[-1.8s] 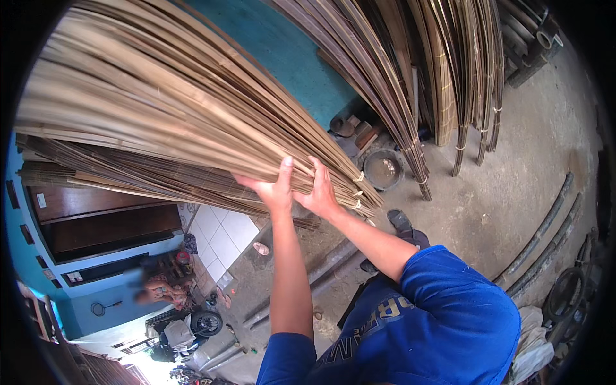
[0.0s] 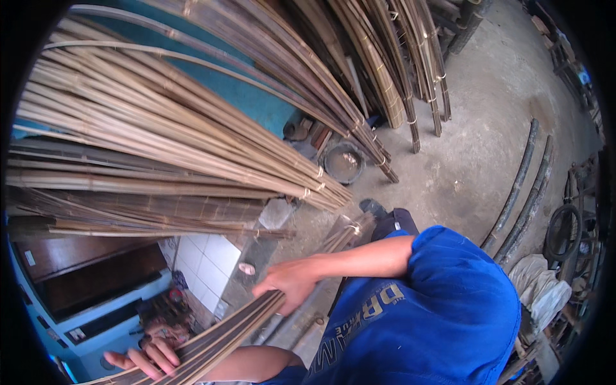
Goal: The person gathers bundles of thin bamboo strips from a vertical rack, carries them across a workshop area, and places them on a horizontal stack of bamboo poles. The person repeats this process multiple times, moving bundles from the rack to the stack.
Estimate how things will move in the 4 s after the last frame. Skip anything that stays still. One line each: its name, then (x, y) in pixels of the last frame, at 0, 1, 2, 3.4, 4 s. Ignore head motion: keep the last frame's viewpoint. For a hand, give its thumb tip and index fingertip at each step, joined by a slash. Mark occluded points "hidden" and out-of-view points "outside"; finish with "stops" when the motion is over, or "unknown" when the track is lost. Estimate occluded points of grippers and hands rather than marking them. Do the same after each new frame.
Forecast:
tied bundle of bamboo strips: (217, 342) outside outside stops
tied bundle of bamboo strips: (274, 63) (274, 63) (215, 34) (203, 226) (161, 187)
left hand: outside/(110, 355) (284, 157)/(275, 147) (258, 177)/(243, 163) (263, 275)/(274, 200) (238, 204)/(224, 158)
right hand: (282, 311)/(265, 301) (415, 30)/(422, 7) (306, 110)/(319, 81) (346, 223)/(330, 205) (312, 214)/(312, 190)

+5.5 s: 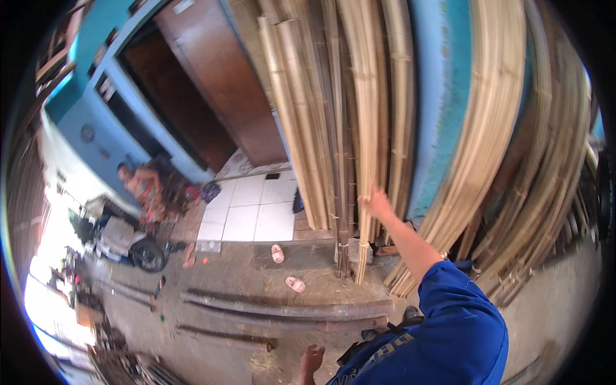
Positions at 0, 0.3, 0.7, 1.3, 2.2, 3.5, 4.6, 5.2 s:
tied bundle of bamboo strips: (366, 116) (360, 128) stops
tied bundle of bamboo strips: (481, 125) (481, 125) (481, 125) (454, 99) (466, 244) (573, 220) (563, 173) (567, 173)
left hand: (324, 348)/(315, 345) (344, 320)/(336, 313) (439, 220)/(428, 204) (456, 178)/(445, 169) (410, 252)/(405, 255) (548, 243)/(543, 249) (538, 231)/(525, 214) (451, 231)/(434, 228)
right hand: (361, 198)/(376, 179) (410, 272)/(418, 267) (464, 200)/(475, 194) (454, 201)/(466, 197) (419, 287)/(423, 260) (534, 287)/(542, 259) (550, 217)/(557, 210) (502, 192)/(509, 175)

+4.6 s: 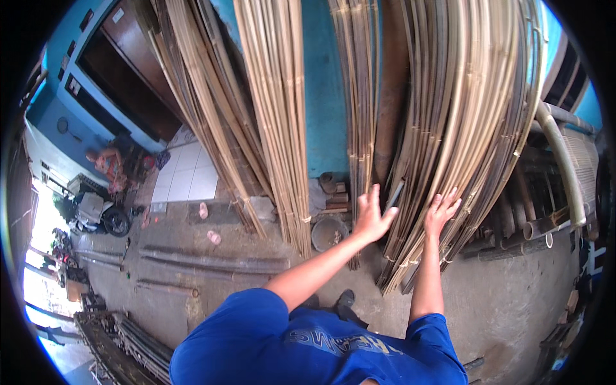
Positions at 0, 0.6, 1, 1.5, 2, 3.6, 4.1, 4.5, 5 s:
tied bundle of bamboo strips: (467, 135) (436, 128) (436, 128) (436, 128) (436, 128) (436, 128) (436, 128) (436, 128) hidden
tied bundle of bamboo strips: (279, 111) (279, 111) (284, 109) (279, 97) (203, 111) (146, 233) (237, 254) (464, 207) (504, 147)
left hand: (395, 211)/(373, 185) (264, 193)/(258, 189) (280, 166)/(278, 150) (284, 172)/(273, 150) (239, 184)/(251, 177) (147, 230)/(159, 221) (216, 275)/(248, 203) (404, 296)/(405, 248) (473, 229)/(461, 204)
right hand: (438, 195)/(457, 188) (297, 154)/(326, 134) (287, 136)/(301, 130) (280, 153)/(291, 148) (220, 185)/(237, 170) (200, 257)/(200, 234) (284, 289)/(291, 266) (371, 298)/(384, 275) (429, 251)/(442, 234)

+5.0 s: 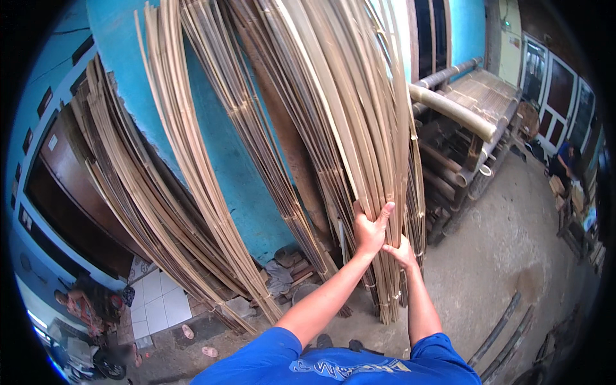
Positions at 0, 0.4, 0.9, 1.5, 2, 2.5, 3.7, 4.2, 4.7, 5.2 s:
tied bundle of bamboo strips: (371, 140) (344, 129) (349, 125) (325, 121) stops
tied bundle of bamboo strips: (197, 173) (197, 173) (197, 173) (191, 161) (159, 199) (154, 215) (135, 190) (121, 185) (149, 163) (158, 162)
left hand: (389, 204)/(372, 198) (372, 196)/(340, 185) (256, 244)/(235, 242) (227, 224)/(221, 222) (211, 265)/(208, 246) (211, 252)/(190, 247) (183, 244)/(189, 244) (195, 251)/(193, 246) (226, 236)/(227, 233) (229, 232)/(230, 229)
right hand: (380, 248)/(384, 231) (368, 223)/(388, 206) (357, 223)/(377, 208) (196, 206)/(225, 178) (185, 243)/(188, 222) (168, 241)/(180, 211) (169, 228)/(174, 219) (167, 235)/(172, 228) (204, 218)/(210, 211) (210, 214)/(216, 205)

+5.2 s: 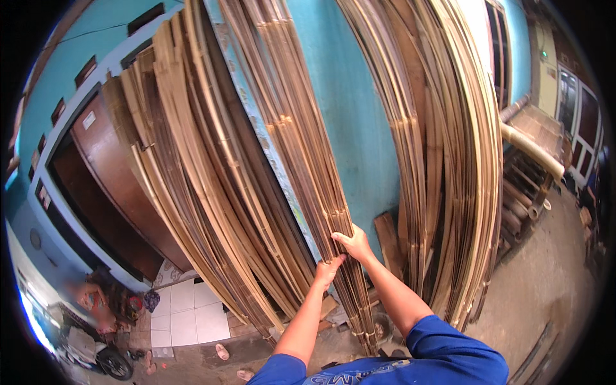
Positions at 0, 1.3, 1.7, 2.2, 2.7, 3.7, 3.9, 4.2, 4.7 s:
tied bundle of bamboo strips: (303, 159) (322, 230) stops
dark bundle of bamboo strips: (407, 144) (407, 144) (407, 144) (407, 144) (407, 144) (427, 151) (403, 157) (385, 168) (394, 193)
left hand: (343, 256)/(340, 252) outside (386, 382)/(377, 381) (420, 326)/(396, 320) (427, 217)/(391, 215) (433, 228)/(416, 234) (415, 229)/(394, 239) (387, 226)/(373, 229) (384, 245)/(375, 248)
right hand: (333, 234)/(338, 225) (443, 366)/(443, 369) (458, 379)/(458, 383) (460, 379)/(458, 384) (469, 348)/(468, 352) (486, 306)/(485, 310) (489, 314)/(489, 317) (487, 334)/(487, 336) (468, 322)/(468, 325)

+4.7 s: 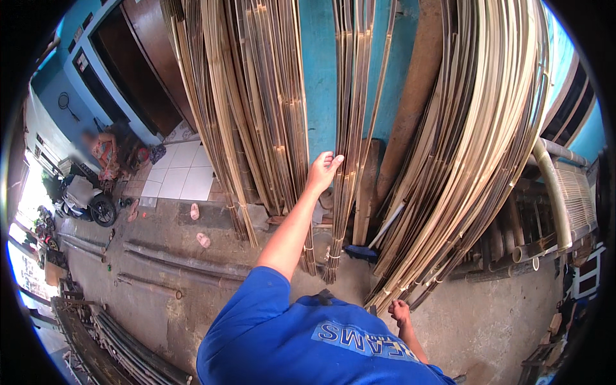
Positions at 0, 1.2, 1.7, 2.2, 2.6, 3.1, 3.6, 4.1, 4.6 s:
tied bundle of bamboo strips: (486, 144) (486, 144) (486, 144) (479, 169) (450, 142) (470, 129) (498, 132) (480, 190) (425, 299)
left hand: (340, 157)/(334, 157) (290, 195)/(274, 194) (302, 267)/(297, 273) (326, 251)/(321, 255) (419, 221)/(404, 203) (447, 233)/(421, 209) (459, 247)/(446, 234) (439, 268)/(436, 258) (454, 298)/(449, 300)
right hand: (393, 300)/(391, 304) (371, 321)/(370, 323) (370, 322)/(371, 325) (409, 278)/(415, 277) (414, 243)/(431, 237) (419, 257)/(431, 247) (423, 275)/(440, 258) (417, 302)/(440, 278) (414, 327)/(419, 299)

